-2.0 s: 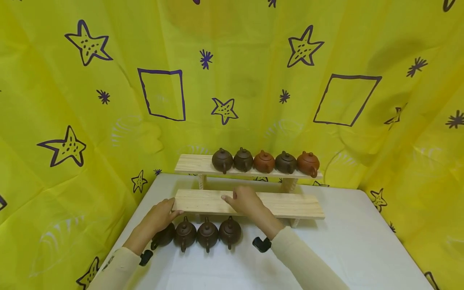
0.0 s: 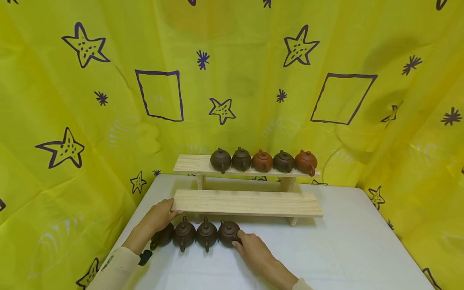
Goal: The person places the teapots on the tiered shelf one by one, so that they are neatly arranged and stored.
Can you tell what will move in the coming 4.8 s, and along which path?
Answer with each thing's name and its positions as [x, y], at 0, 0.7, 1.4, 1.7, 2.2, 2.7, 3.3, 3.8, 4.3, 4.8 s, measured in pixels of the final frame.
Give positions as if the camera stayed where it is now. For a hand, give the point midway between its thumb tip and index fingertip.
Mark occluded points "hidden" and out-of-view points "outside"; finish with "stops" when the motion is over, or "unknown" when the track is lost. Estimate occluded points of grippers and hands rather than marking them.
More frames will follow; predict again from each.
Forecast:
dark brown clay teapot: [228, 234] [230, 236] [220, 206] [209, 187] [200, 169] [199, 164] [198, 161] stops
right hand: [239, 245] [241, 247] [234, 220] [221, 199] [210, 180] [205, 172] [201, 169] [199, 168] [204, 193] [208, 244]

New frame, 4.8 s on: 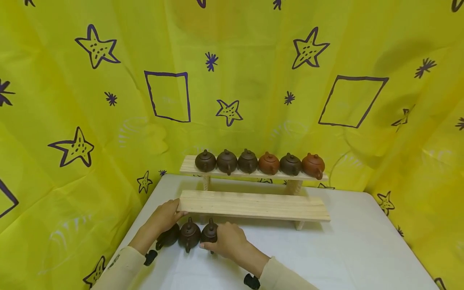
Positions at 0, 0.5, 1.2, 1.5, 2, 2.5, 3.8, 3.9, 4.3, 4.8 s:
dark brown clay teapot: [210, 234] [213, 235] [218, 238] [229, 243] [266, 229] [297, 205] stops
right hand: [214, 246] [225, 245] [229, 247] [240, 255] [277, 244] [308, 219] [311, 224] [309, 231] [272, 251] [214, 243]

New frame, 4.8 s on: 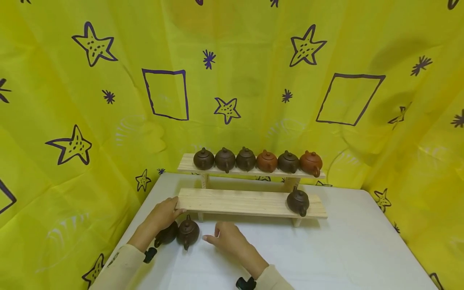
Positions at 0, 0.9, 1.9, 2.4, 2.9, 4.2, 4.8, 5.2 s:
dark brown clay teapot: [188, 233] [191, 234] [200, 243] [220, 248] [248, 210] [263, 198] stops
right hand: [212, 241] [205, 242] [212, 253] [231, 259] [258, 225] [270, 214] [267, 226] [238, 242]

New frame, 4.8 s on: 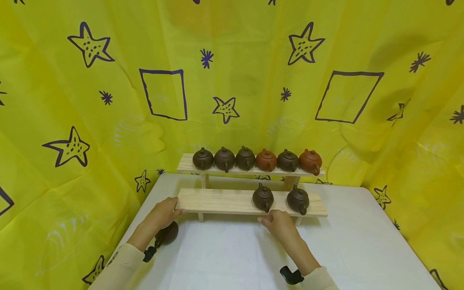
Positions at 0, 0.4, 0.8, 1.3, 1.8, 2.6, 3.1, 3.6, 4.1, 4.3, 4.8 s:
dark brown clay teapot: [167, 233] [167, 233] [167, 233] [167, 233] [165, 233] [166, 235] [177, 242] [195, 239] [211, 213] [220, 202] [228, 197]
right hand: [268, 225] [238, 241] [192, 248] [164, 253] [171, 253] [177, 243] [189, 250] [208, 249] [223, 225] [230, 214] [237, 208]

